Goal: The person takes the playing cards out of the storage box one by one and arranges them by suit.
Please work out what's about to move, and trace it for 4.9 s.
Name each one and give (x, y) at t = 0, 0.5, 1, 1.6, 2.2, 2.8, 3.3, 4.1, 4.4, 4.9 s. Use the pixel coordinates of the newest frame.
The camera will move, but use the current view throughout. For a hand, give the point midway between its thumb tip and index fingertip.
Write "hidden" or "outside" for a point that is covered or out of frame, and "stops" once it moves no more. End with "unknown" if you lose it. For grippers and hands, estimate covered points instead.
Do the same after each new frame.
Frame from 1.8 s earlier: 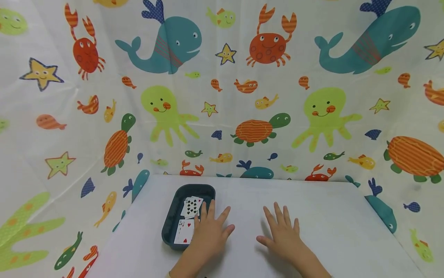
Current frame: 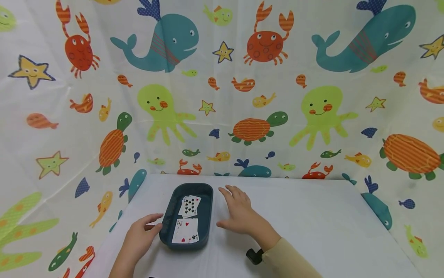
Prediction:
ten of spades playing card: (189, 207) (189, 207) (189, 207) (189, 207) (187, 205) (187, 207) (186, 205) (192, 204) (197, 205) (210, 205)
left hand: (157, 220) (158, 223) (160, 222) (159, 223) (160, 223) (160, 223) (160, 223) (160, 232) stops
right hand: (213, 206) (196, 206) (186, 202) (182, 204) (180, 206) (180, 207) (180, 205) (184, 204) (189, 205) (204, 204)

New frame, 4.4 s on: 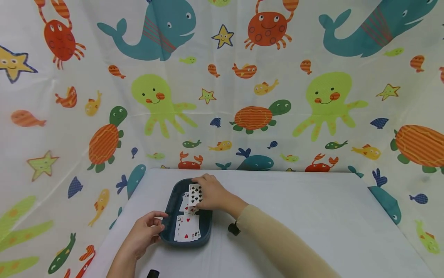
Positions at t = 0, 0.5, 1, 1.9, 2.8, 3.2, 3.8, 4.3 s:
ten of spades playing card: (196, 195) (209, 195) (224, 193) (223, 199) stops
right hand: (189, 194) (203, 194) (219, 192) (218, 200) (210, 189) (200, 190) (184, 198) (182, 203)

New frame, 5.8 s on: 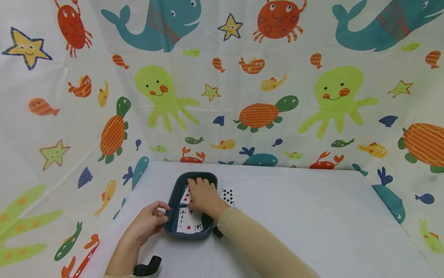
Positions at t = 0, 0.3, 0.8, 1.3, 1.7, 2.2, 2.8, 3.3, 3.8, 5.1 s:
nine of hearts playing card: (187, 195) (188, 192) (190, 192) (201, 190) (214, 189) (235, 193) (247, 197) stops
right hand: (184, 192) (183, 190) (185, 189) (195, 188) (209, 188) (231, 192) (243, 196) (242, 196) (239, 193) (195, 190)

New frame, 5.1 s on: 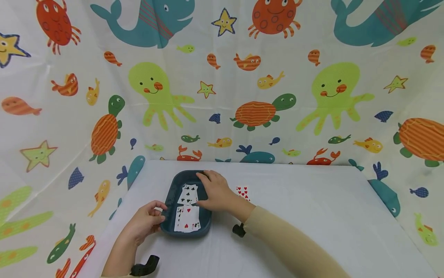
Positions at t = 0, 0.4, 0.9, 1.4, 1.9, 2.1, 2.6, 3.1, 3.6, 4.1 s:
right hand: (192, 189) (182, 191) (177, 190) stops

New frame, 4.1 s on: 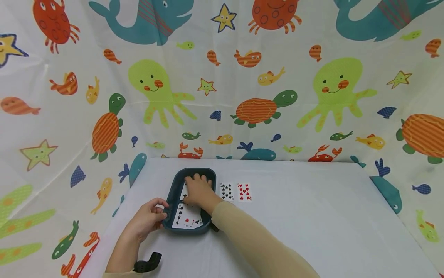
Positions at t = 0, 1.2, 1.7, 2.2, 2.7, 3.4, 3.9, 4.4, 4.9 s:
five of clubs playing card: (185, 191) (186, 189) (194, 188) (206, 188) (224, 188) (252, 190) (261, 192) stops
right hand: (180, 190) (179, 186) (186, 186) (199, 186) (218, 186) (246, 188) (254, 191) (255, 190) (243, 191)

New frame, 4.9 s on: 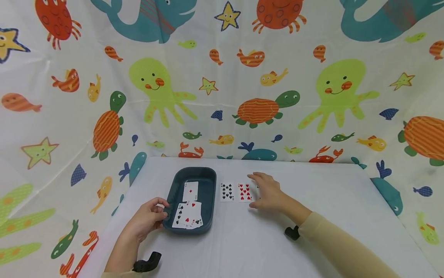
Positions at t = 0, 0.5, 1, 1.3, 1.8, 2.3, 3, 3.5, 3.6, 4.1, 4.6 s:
right hand: (244, 191) (217, 187) (191, 188) (182, 190) (177, 190) (178, 191) (178, 194) (180, 190) (180, 189) (177, 185) (178, 184)

